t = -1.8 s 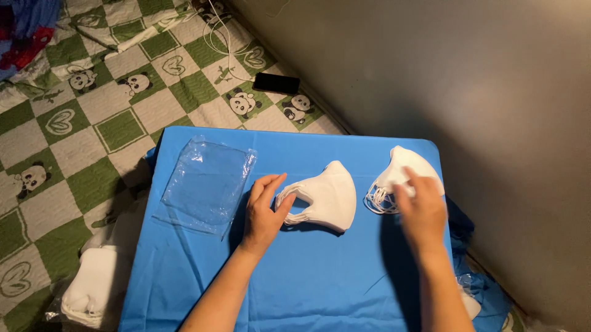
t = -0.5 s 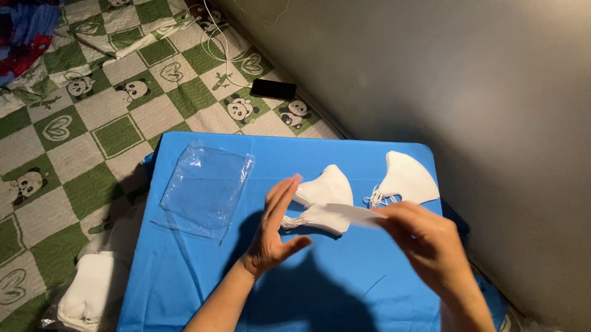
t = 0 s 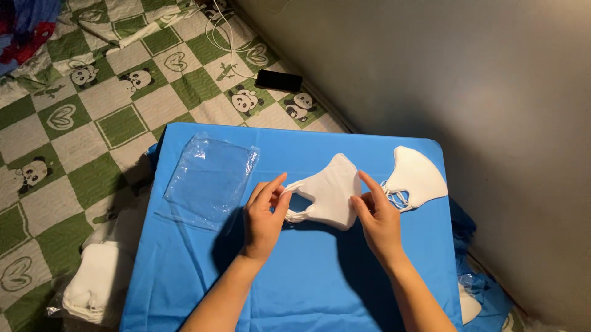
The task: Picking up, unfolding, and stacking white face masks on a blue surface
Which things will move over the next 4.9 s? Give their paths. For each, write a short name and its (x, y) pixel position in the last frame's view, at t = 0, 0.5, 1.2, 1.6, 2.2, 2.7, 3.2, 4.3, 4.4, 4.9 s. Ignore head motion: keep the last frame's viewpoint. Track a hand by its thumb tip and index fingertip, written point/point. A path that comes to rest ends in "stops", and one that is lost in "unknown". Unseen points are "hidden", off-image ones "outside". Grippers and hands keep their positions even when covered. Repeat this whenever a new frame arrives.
white face mask: (416, 177) (416, 177) (416, 177) (414, 176) (417, 175) (362, 209) (334, 193) stops
left hand: (288, 193)/(284, 176) (295, 195)/(292, 175) (296, 192)/(288, 173) (296, 192)/(288, 174) (298, 194)/(290, 175) (315, 235)/(304, 180) (288, 193)/(286, 176) (297, 195)/(287, 174) stops
right hand: (356, 198)/(362, 173) (353, 206)/(350, 184) (418, 186)/(437, 159) (419, 189)/(439, 162) (422, 182)/(437, 158) (391, 215)/(393, 191) (359, 204)/(364, 181) (407, 189)/(413, 172) (419, 187)/(430, 167) (421, 185)/(436, 164)

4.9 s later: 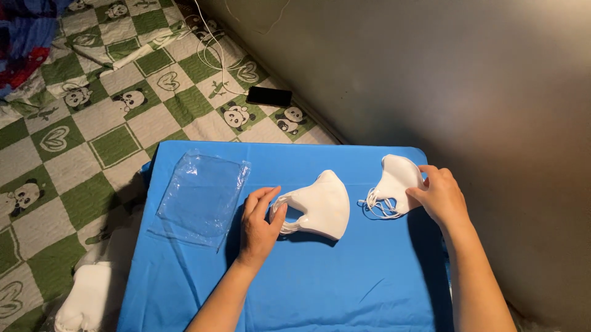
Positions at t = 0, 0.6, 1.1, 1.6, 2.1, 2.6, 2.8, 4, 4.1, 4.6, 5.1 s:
white face mask: (401, 182) (403, 182) (401, 181) (396, 188) (330, 201) (319, 206) (317, 207) (322, 206) stops
right hand: (408, 192)/(421, 171) (420, 184)/(422, 161) (421, 182)/(424, 175) (423, 197)/(425, 196) (362, 207)/(368, 187) (345, 212)/(342, 190) (342, 212)/(336, 195) (406, 187)/(420, 174) (410, 184)/(420, 176) (418, 184)/(420, 171) (418, 185)/(425, 175)

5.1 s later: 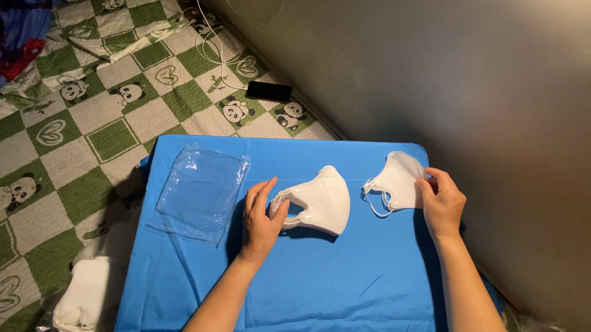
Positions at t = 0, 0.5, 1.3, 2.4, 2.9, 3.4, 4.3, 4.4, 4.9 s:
white face mask: (403, 179) (384, 203) (318, 199) (318, 197) (318, 197) hidden hidden hidden hidden
white face mask: hidden (400, 179) (400, 179) (402, 181) (343, 228) (322, 200) hidden hidden hidden
left hand: (286, 202)/(275, 178) (301, 227)/(292, 188) (281, 198)/(279, 183) (292, 207)/(283, 182) (316, 248)/(303, 195) (281, 201)/(278, 186) (324, 196)/(309, 190) (322, 197)/(310, 185) (319, 206)/(319, 186)
right hand: (419, 181)/(426, 172) (411, 208)/(411, 205) (347, 204)/(347, 184) (412, 188)/(423, 178) (374, 221)/(373, 226) (347, 204)/(354, 180) (330, 209)/(351, 181) (330, 209)/(351, 181) (335, 220)/(357, 178)

